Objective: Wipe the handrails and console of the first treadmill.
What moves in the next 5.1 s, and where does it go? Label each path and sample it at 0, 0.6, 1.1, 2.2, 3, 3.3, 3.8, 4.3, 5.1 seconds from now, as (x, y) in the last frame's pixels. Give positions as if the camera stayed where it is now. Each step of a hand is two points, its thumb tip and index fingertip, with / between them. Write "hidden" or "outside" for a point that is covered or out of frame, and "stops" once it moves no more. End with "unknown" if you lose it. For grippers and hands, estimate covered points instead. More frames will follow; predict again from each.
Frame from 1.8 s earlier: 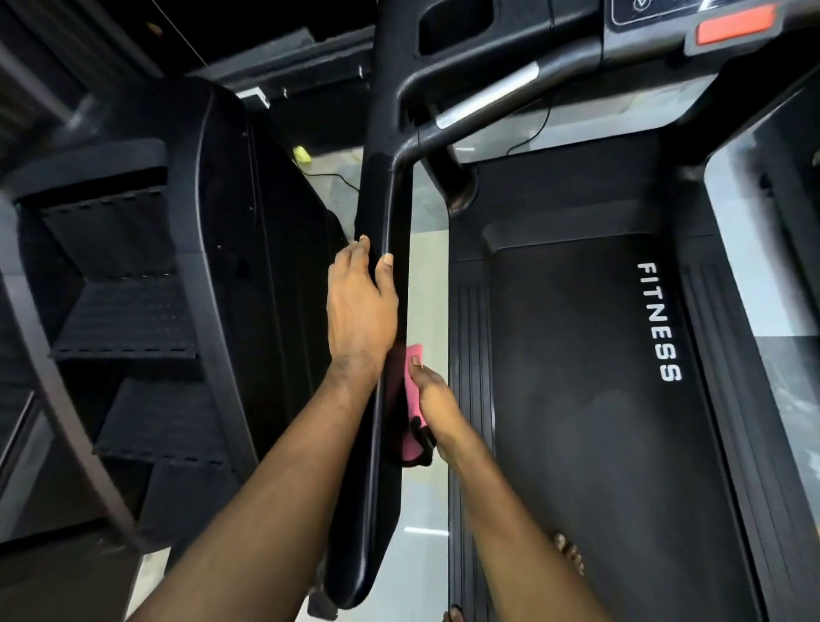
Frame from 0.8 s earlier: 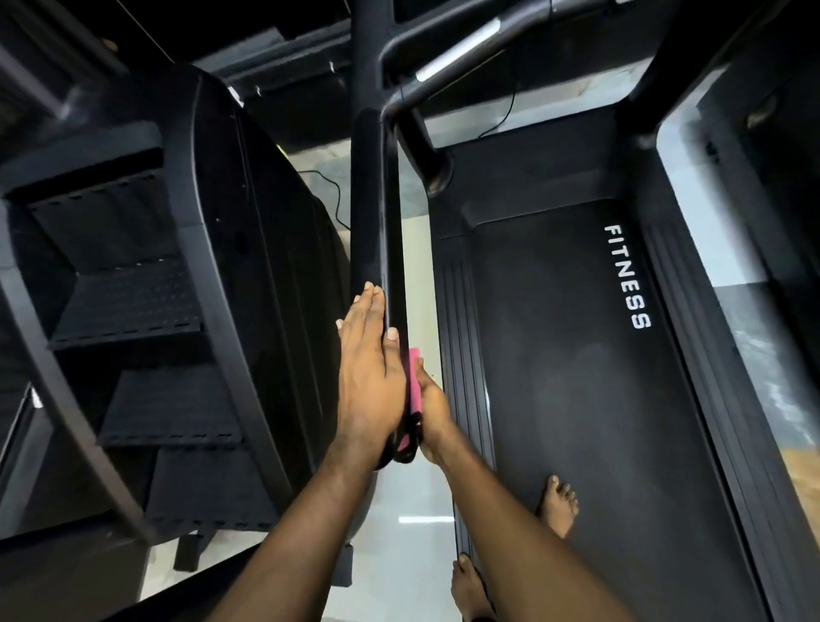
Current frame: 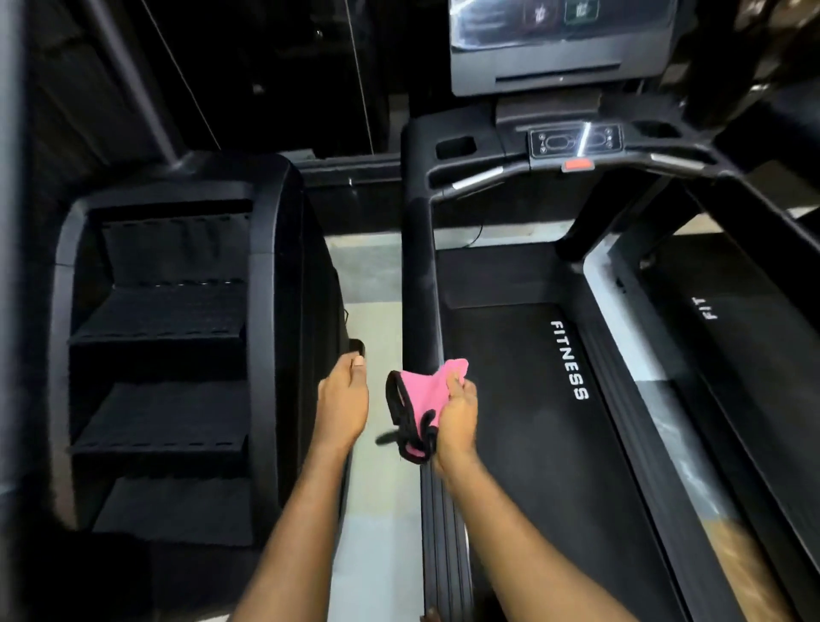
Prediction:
pink cleaning cloth: (423, 404) (306, 413) (393, 376) (402, 310) (404, 290) (403, 322) (399, 291) (399, 261) (401, 223)
left hand: (358, 357)/(366, 359) (303, 423)/(309, 420) (388, 386)/(392, 372) (402, 313)/(396, 296) (397, 274)/(386, 269) (406, 319)/(396, 305) (401, 285)/(397, 273) (396, 256)/(402, 245) (396, 218)/(403, 214)
right hand: (446, 379)/(437, 387) (450, 378)/(440, 378) (436, 303)/(441, 316) (433, 302)/(437, 319) (429, 254)/(432, 271) (429, 255)/(431, 273) (430, 257)/(432, 273) (425, 228)/(426, 243) (424, 228)/(426, 242)

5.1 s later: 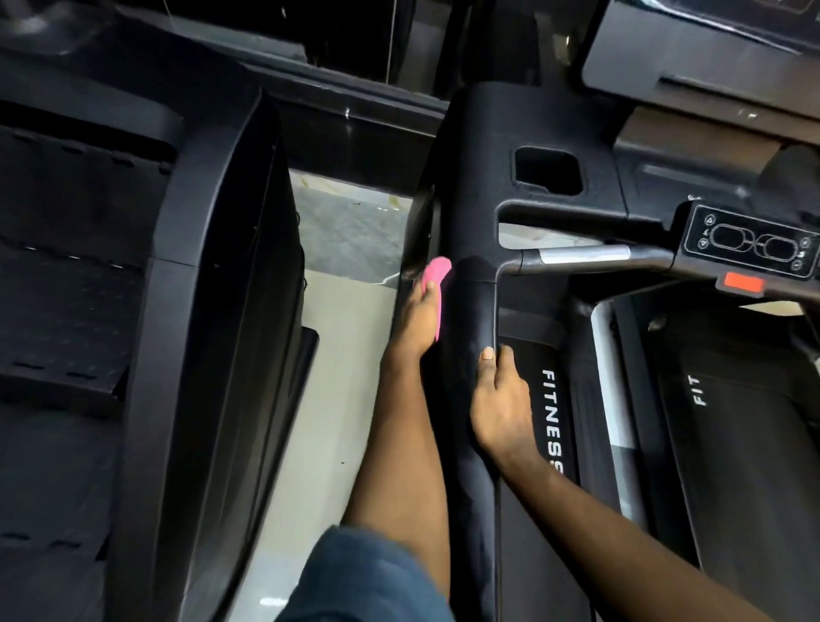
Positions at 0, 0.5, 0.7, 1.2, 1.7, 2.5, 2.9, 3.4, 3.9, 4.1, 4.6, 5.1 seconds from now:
pink cleaning cloth: (436, 287) (425, 344) (438, 279) (446, 307) (473, 363) (474, 432) (470, 460) (474, 586) outside outside (496, 535) (514, 324)
left hand: (431, 282)/(439, 269) (425, 343)/(437, 323) (439, 276)/(450, 263) (450, 303)/(445, 275) (490, 385)/(498, 349) (507, 460)/(490, 402) (492, 482)/(475, 422) (491, 608)/(481, 539) outside outside (501, 551)/(485, 484) (519, 315)/(509, 273)
right hand: (489, 349)/(481, 364) (489, 348)/(480, 359) (493, 350)/(484, 367) (508, 352)/(482, 355) (601, 385)/(557, 380) (512, 348)/(502, 327) (499, 378)/(496, 355) (508, 455)/(507, 409) (508, 479)/(501, 436) (510, 485)/(502, 442) (640, 512)/(598, 478) (636, 332)/(614, 329)

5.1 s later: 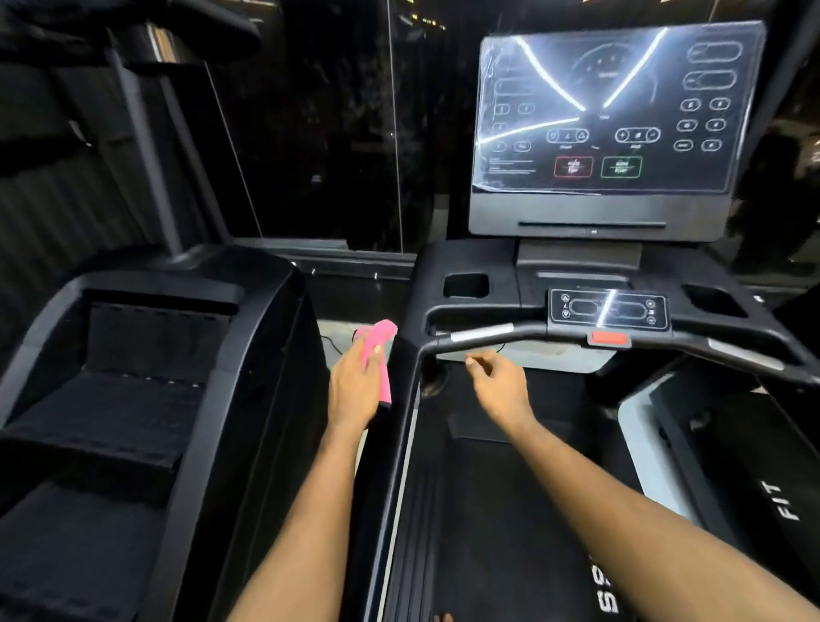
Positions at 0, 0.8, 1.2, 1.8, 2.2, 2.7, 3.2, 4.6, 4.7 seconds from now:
pink cleaning cloth: (379, 357) (411, 333) (416, 298) (414, 301) (393, 331) (385, 363) (395, 341) (408, 328) (411, 316)
left hand: (374, 348)/(375, 329) (424, 331)/(413, 311) (423, 296)/(418, 284) (416, 295)/(412, 288) (400, 317)/(406, 348) (387, 353)/(395, 353) (398, 341)/(397, 323) (412, 329)/(410, 313) (416, 312)/(413, 298)
right hand: (471, 360)/(462, 362) (474, 318)/(481, 334) (476, 324)/(483, 338) (471, 314)/(482, 332) stops

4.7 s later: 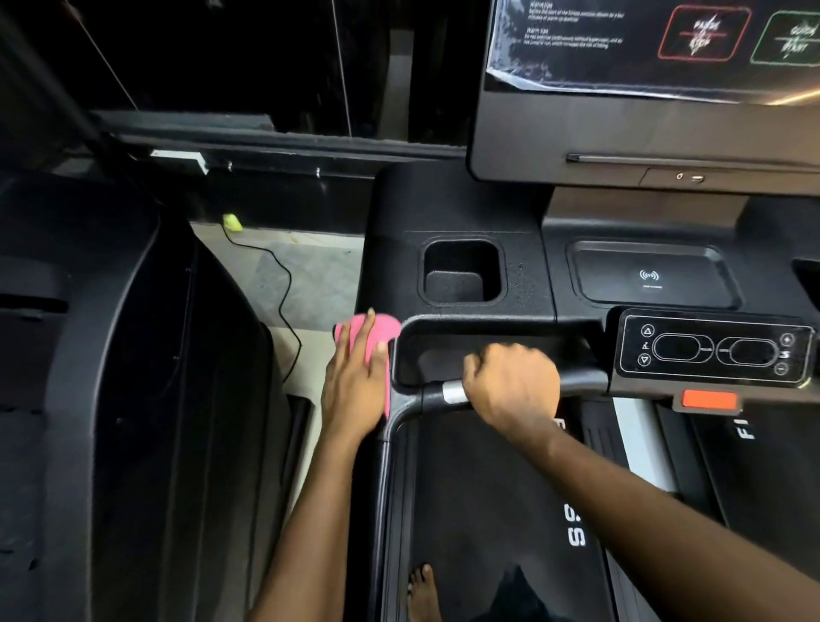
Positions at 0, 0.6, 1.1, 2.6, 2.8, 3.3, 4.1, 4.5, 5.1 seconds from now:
pink cleaning cloth: (370, 344) (374, 358) (384, 363) (400, 254) (401, 210) (399, 201) (392, 176) (407, 176) (371, 206)
left hand: (379, 340)/(371, 306) (389, 355)/(374, 322) (409, 370)/(399, 332) (356, 336)/(353, 352) (354, 335)/(356, 349) (353, 337)/(358, 353) (358, 288)/(361, 309) (358, 294)/(363, 313) (349, 317)/(349, 323)
right hand: (476, 350)/(495, 373) (476, 351)/(495, 375) (477, 350)/(493, 374) (362, 289)/(358, 267) (362, 237)/(365, 225) (359, 235)/(366, 225) (368, 215)/(377, 206) (367, 199)/(379, 186) (360, 256)/(372, 249)

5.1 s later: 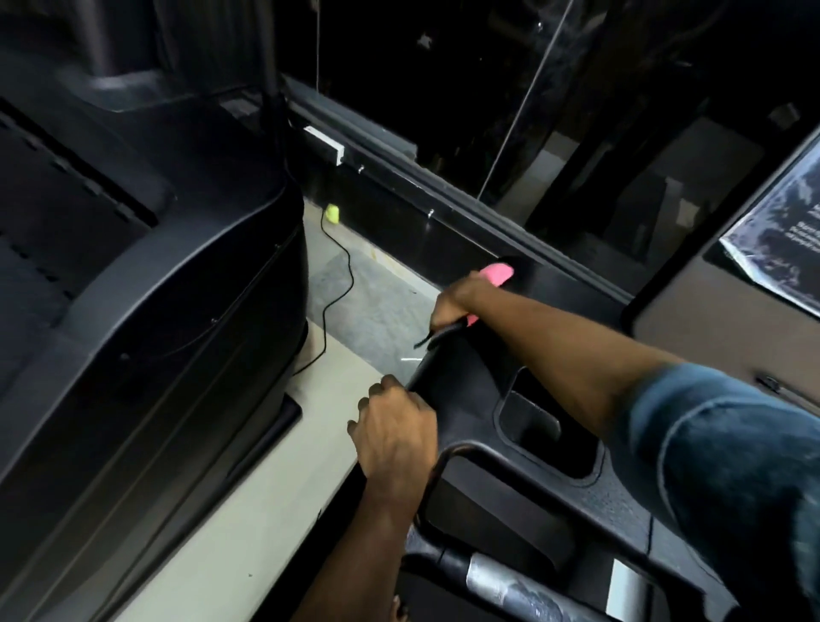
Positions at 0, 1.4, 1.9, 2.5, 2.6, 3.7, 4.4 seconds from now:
pink cleaning cloth: (482, 287) (510, 273) (537, 305) (501, 347) (520, 318) (579, 323) (601, 381)
left hand: (403, 397)/(399, 399) (417, 375)/(413, 389) (427, 378)/(417, 359) (393, 378)/(397, 376) (405, 382)/(409, 385) (433, 392)/(421, 394) (434, 392)/(421, 395)
right hand: (443, 329)/(459, 328) (458, 295)/(474, 273) (484, 298)/(505, 271) (459, 353)/(460, 323) (476, 314)/(484, 292) (534, 315)/(572, 301) (556, 393)/(576, 356)

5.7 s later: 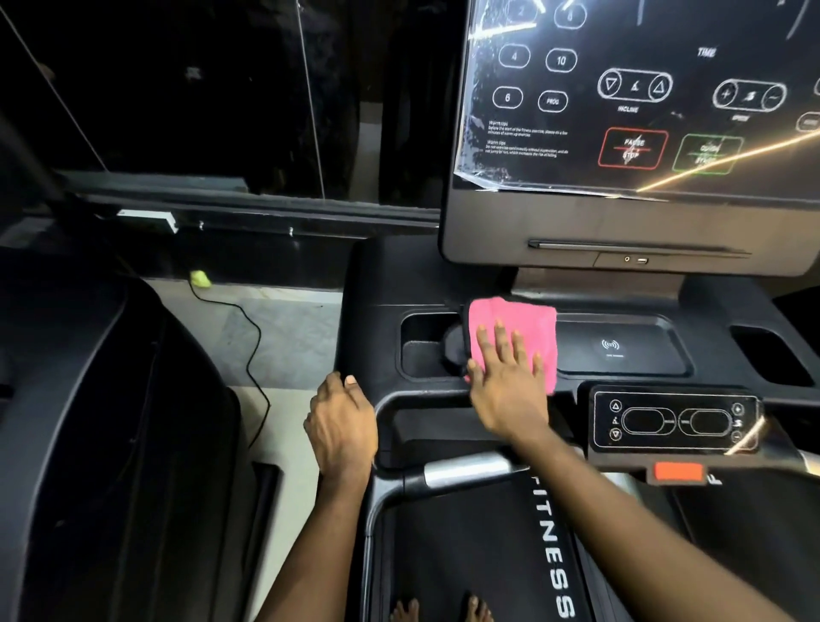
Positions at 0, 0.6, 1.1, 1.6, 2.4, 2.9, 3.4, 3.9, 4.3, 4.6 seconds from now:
pink cleaning cloth: (510, 342) (496, 363) (450, 380) (415, 368) (405, 335) (412, 360) (404, 358) (426, 348) (408, 354) hidden
left hand: (348, 382)/(343, 382) (335, 388)/(337, 372) (332, 396)/(331, 386) (336, 392)/(336, 383) stops
right hand: (476, 360)/(486, 324) (479, 401)/(465, 368) (463, 419)/(424, 391) (404, 373)/(420, 371) (383, 330)/(409, 333) (389, 364)/(404, 370) (386, 358)/(406, 361) (373, 358)/(411, 337) (406, 332)/(410, 361) unknown

